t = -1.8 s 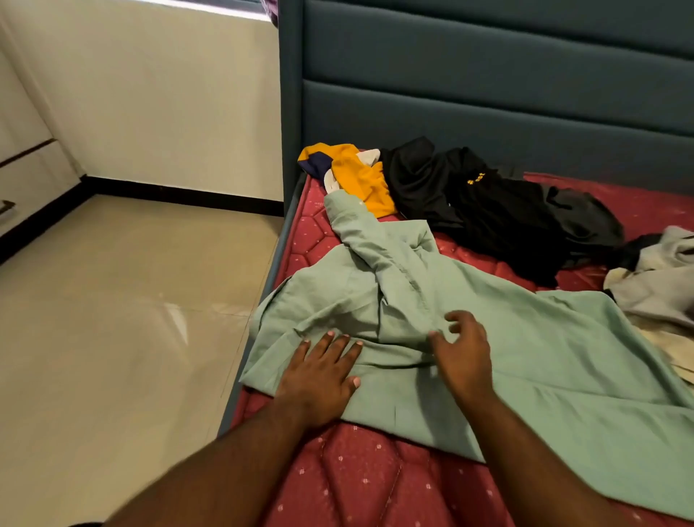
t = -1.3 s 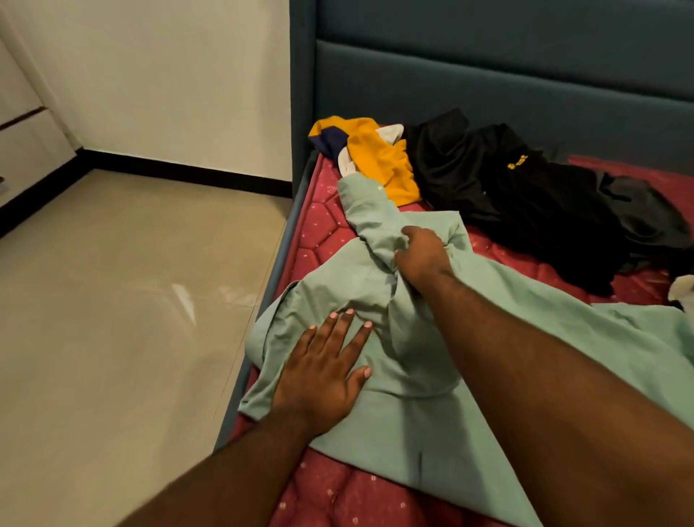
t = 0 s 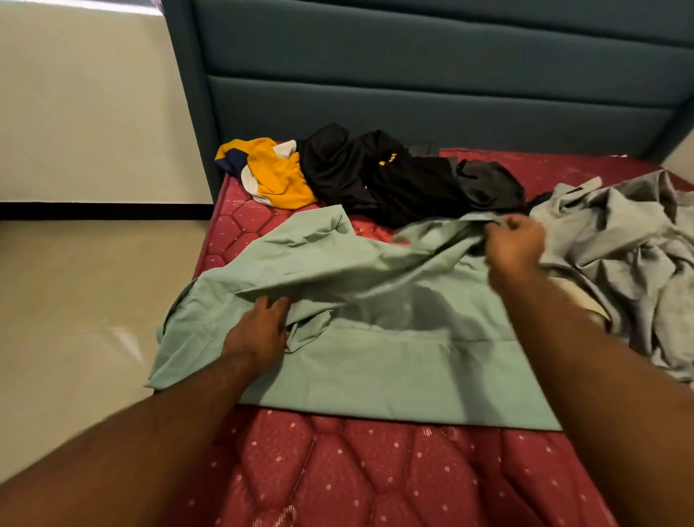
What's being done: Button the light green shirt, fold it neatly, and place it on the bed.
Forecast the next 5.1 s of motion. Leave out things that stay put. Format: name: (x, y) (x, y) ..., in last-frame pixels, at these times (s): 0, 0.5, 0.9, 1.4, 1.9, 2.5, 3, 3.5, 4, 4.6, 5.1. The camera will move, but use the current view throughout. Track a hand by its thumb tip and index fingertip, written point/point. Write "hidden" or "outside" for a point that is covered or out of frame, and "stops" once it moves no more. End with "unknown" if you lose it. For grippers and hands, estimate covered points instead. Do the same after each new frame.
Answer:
light green shirt: (363, 326) (375, 322) (371, 324) (377, 319) (377, 323) (380, 334) (395, 332) (399, 328) (385, 321) (375, 311) (411, 326)
left hand: (287, 329)/(287, 301) (284, 322)/(282, 334) (273, 287)/(273, 300) (230, 270)/(218, 289) (256, 349)/(213, 355) (268, 387)/(187, 361) (353, 350)/(358, 338) (317, 318)/(339, 293) (361, 368)/(363, 330) (430, 358)/(416, 326) (410, 320)/(409, 306)
right hand: (484, 225)/(483, 225) (496, 376)/(500, 369) (502, 320)/(505, 308) (524, 256)/(516, 250) (553, 366)/(534, 354) (590, 450)/(574, 418) (430, 371)/(436, 342) (431, 379)/(434, 340) (400, 372)/(412, 334) (544, 356)/(546, 354) (572, 348)/(569, 330)

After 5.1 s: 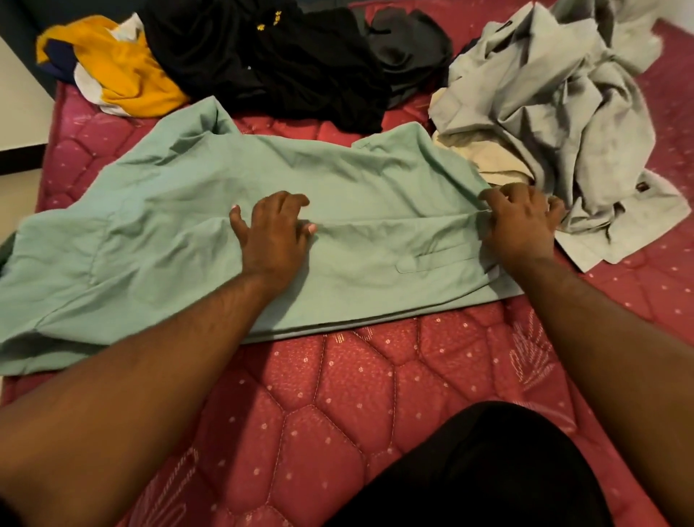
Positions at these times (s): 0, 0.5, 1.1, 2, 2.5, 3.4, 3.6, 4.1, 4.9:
light green shirt: (314, 230) (276, 230) (246, 250) (222, 239) (275, 236) (266, 236) (274, 231) (271, 226) (268, 319)
left hand: (308, 224)/(305, 208) (306, 302)/(295, 250) (45, 370)/(37, 332) (106, 320)/(124, 282) (207, 285)/(191, 246) (192, 350)/(191, 299) (139, 338)/(121, 308) (79, 357)/(92, 325) (82, 509)/(85, 482)
right hand: (490, 217)/(488, 198) (390, 274)/(392, 236) (197, 351)/(219, 293) (138, 333)/(161, 269) (370, 279)/(387, 238) (427, 319)/(399, 282) (427, 320)/(398, 273) (432, 308)/(415, 265) (454, 383)/(447, 357)

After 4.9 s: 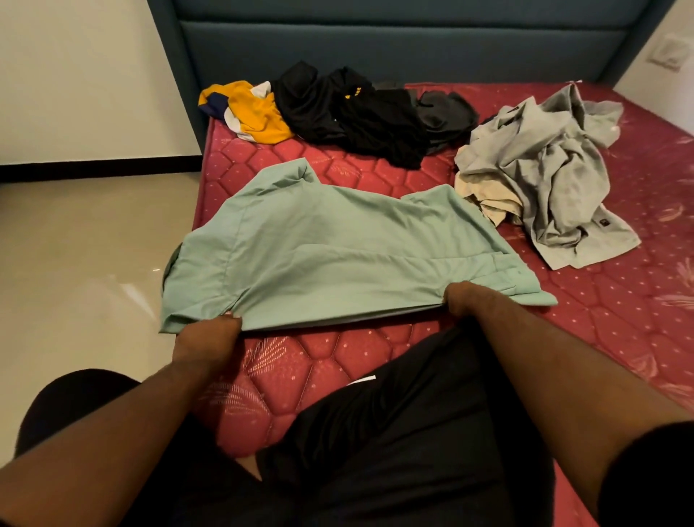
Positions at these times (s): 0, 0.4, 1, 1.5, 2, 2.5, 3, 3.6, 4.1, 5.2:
light green shirt: (347, 252) (348, 266) (358, 264) (355, 252) (344, 277) (347, 274) (324, 269) (384, 290) (390, 293) (421, 274)
left hand: (236, 334)/(234, 326) (299, 272)/(302, 255) (331, 213)/(328, 203) (323, 198)/(293, 186) (313, 283)/(295, 262) (286, 244)/(277, 238) (400, 279)/(386, 268) (431, 238)/(425, 231) (456, 237)/(454, 220) (479, 193)/(484, 188)
right hand: (452, 312)/(450, 302) (412, 279)/(412, 273) (426, 212)/(422, 203) (462, 188)/(475, 190) (476, 255)/(475, 249) (501, 268)/(505, 250) (498, 231)/(508, 243) (514, 217)/(516, 217) (502, 217)/(511, 216) (514, 228)/(512, 224)

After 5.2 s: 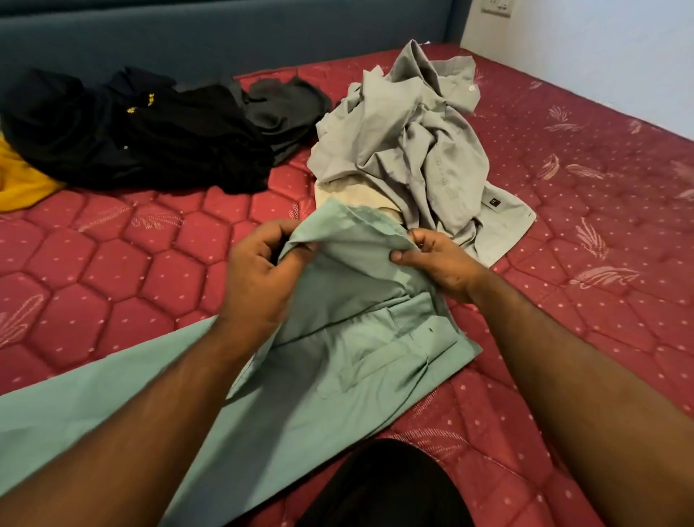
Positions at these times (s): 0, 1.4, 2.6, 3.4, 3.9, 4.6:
light green shirt: (266, 397) (217, 428) (177, 397) (152, 459) (125, 465) (147, 442)
left hand: (312, 240)/(316, 230) (246, 373)/(240, 324) (301, 357)/(288, 309) outside outside outside
right hand: (390, 260)/(387, 252) (333, 307)/(350, 276) (389, 292)/(401, 277) outside/(44, 474) outside outside/(16, 412)

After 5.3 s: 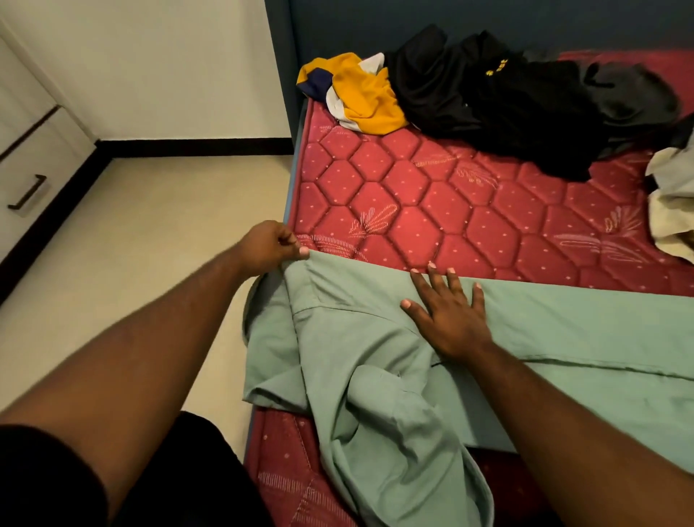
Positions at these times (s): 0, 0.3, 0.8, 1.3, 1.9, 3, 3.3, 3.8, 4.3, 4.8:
light green shirt: (504, 353) (497, 356) (484, 359) (489, 367) (504, 360) (503, 387) (514, 399) (513, 395) (533, 402) (484, 357)
left hand: (308, 251)/(295, 255) (295, 266)/(302, 232) (405, 299)/(393, 265) (549, 320)/(536, 281) (428, 327)/(412, 277) (405, 426)/(397, 397) (423, 387)/(416, 374) (372, 441)/(391, 421) (411, 311)/(380, 318) (551, 307)/(525, 284)
right hand: (407, 300)/(416, 268) (408, 295)/(423, 261) (474, 306)/(485, 271) (611, 312)/(623, 280) (592, 339)/(602, 296) (527, 379)/(512, 348) (623, 439)/(611, 404) (621, 405)/(633, 399) outside outside

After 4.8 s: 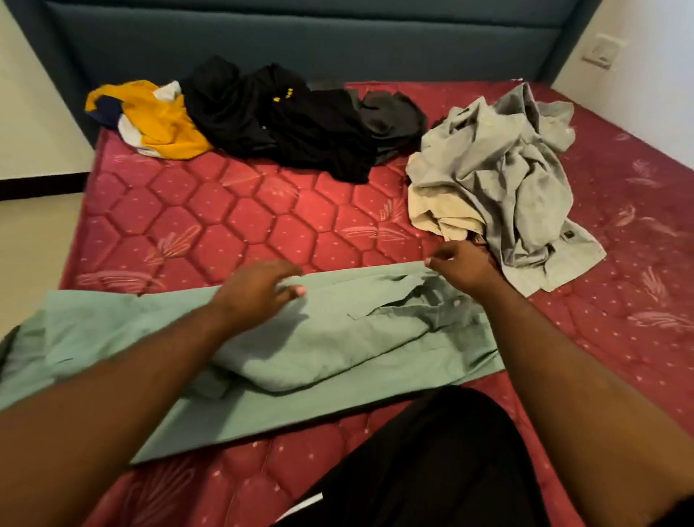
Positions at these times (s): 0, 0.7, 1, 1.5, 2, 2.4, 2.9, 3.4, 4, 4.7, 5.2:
light green shirt: (276, 348) (303, 328) (310, 324) (315, 327) (276, 332) (314, 341) (301, 341) (294, 345) (292, 348) (302, 341) (309, 341)
left hand: (307, 289)/(299, 275) (419, 290)/(403, 279) (428, 295)/(428, 281) (431, 301)/(411, 267) (393, 311)/(376, 277) (102, 315)/(63, 310) (97, 316)/(72, 271) (123, 353)/(114, 343) (166, 366)/(153, 363) (154, 369)/(152, 340) (198, 334)/(191, 301)
right hand: (424, 263)/(429, 267) (451, 248)/(441, 275) (433, 282)/(438, 263) (481, 249)/(476, 245) (410, 280)/(416, 261) (195, 398)/(224, 364) (200, 391)/(207, 381) (202, 362)/(215, 318) (193, 405)/(211, 343) (227, 343)/(228, 315) (198, 373)/(216, 330)

